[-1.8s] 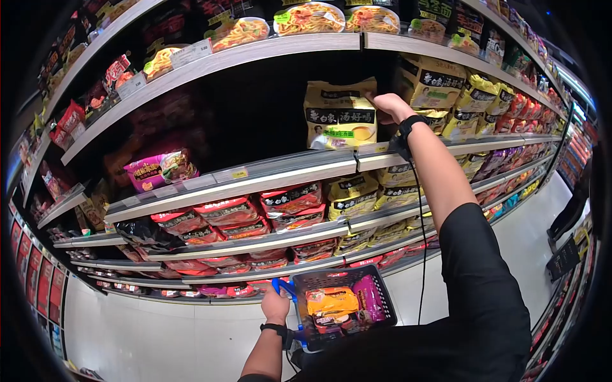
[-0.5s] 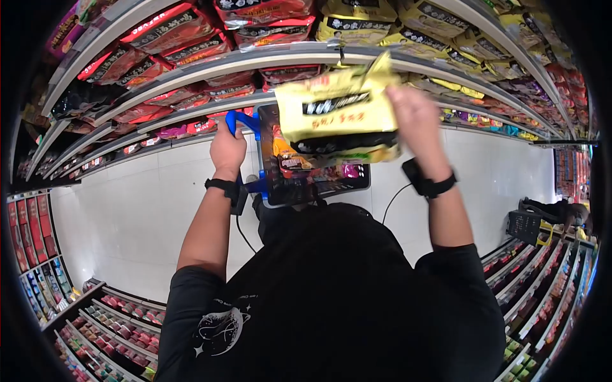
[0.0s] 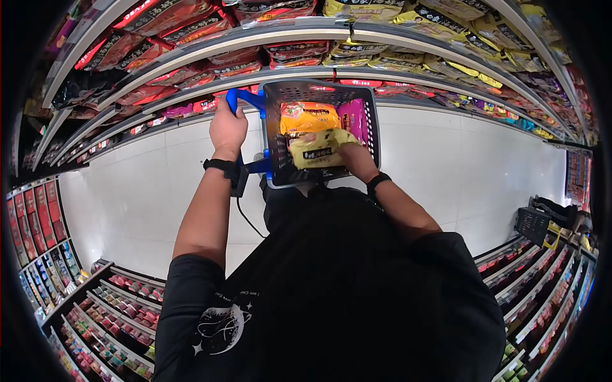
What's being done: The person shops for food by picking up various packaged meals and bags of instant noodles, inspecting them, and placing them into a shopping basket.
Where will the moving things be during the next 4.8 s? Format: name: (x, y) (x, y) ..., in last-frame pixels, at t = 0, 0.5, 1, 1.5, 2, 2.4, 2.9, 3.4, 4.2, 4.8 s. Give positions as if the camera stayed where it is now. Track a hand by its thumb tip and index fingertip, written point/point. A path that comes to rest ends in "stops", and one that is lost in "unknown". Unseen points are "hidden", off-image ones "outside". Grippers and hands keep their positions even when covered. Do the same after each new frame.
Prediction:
shopping basket with blue handle: (320, 132) (332, 129) (347, 131) (345, 134) (328, 137) (335, 138) (367, 145) (402, 168) (424, 172) (445, 155)
yellow instant noodle multipack: (320, 150) (338, 152) (338, 152) (338, 152) (341, 153) (350, 153) (371, 155) (390, 160) (403, 166) (425, 163)
left hand: (239, 108)/(227, 99) (240, 108)/(227, 98) (244, 107)/(231, 99) (244, 107)/(231, 98) (247, 107)/(246, 103) (267, 105)/(265, 98) (307, 101)/(303, 93) (329, 141)/(320, 128) (362, 153)/(344, 140) (405, 147)/(394, 151)
right hand: (341, 151)/(343, 153) (380, 223)/(379, 218) (363, 249)/(358, 251) (362, 238)/(357, 237) (358, 193)/(355, 190) (354, 226)/(353, 224) (376, 227)/(370, 227) (378, 261)/(375, 259) (387, 261)/(387, 261) (429, 242)/(428, 242)

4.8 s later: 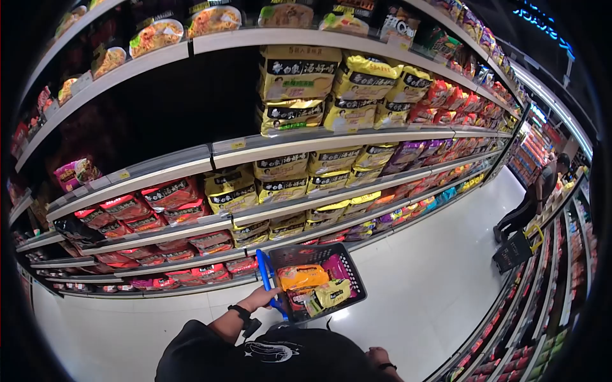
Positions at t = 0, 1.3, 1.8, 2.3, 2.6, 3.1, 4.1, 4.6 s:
shopping basket with blue handle: (314, 282) (334, 266) stops
yellow instant noodle multipack: (330, 295) (343, 287) stops
yellow instant noodle multipack: (298, 74) (298, 74) (298, 74) (306, 74) (303, 74) (308, 75) (309, 83) (374, 224)
left hand: (279, 288)/(276, 294) (262, 128)/(249, 116) (292, 104)/(261, 92) (307, 103)/(277, 88) (278, 100)/(271, 95) (290, 103)/(290, 100) (297, 115)/(298, 113) (348, 214)/(346, 215)
right hand: (366, 353)/(367, 353) (399, 328)/(401, 328) (411, 315)/(413, 315) (408, 314)/(409, 315) (412, 315)/(412, 317) (409, 319)/(407, 322) (394, 332)/(390, 335) (403, 260)/(399, 257)

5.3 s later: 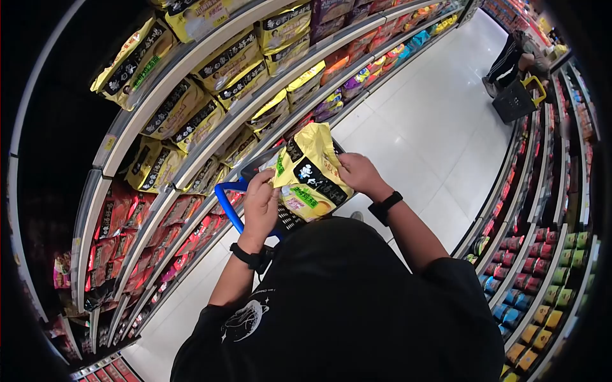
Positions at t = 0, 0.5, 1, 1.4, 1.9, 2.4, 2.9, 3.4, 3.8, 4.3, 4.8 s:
shopping basket with blue handle: (290, 196) (290, 196) (290, 196) (290, 196) (290, 196) (308, 178) (341, 170) (363, 149) (379, 129) (399, 99) (423, 83)
yellow instant noodle multipack: (324, 190) (324, 190) (324, 190) (324, 190) (324, 190) (329, 189) (354, 173) (372, 149) (385, 134) (405, 112) (426, 100)
yellow instant noodle multipack: (311, 174) (316, 183) (323, 216) (308, 183) (274, 167) (286, 163) (318, 160) (339, 142) (357, 120) (384, 87) (411, 71)
left hand: (277, 188)/(274, 190) (290, 214)/(282, 208) (312, 215)/(312, 211) (296, 187)/(297, 184) (248, 169)/(246, 167) (241, 201)/(243, 208) (268, 195)/(274, 196) (295, 161)/(300, 166) (317, 134)/(321, 140) (352, 100)/(354, 103) (383, 74)/(385, 78)
right hand: (339, 168)/(341, 165) (344, 171)/(344, 173) (344, 212)/(344, 211) (388, 244)/(388, 246) (382, 269)/(380, 270) (391, 240)/(389, 243) (411, 221)/(409, 224) (425, 240)/(422, 242) (426, 239)/(422, 241) (452, 197)/(449, 201) (456, 171)/(456, 172)

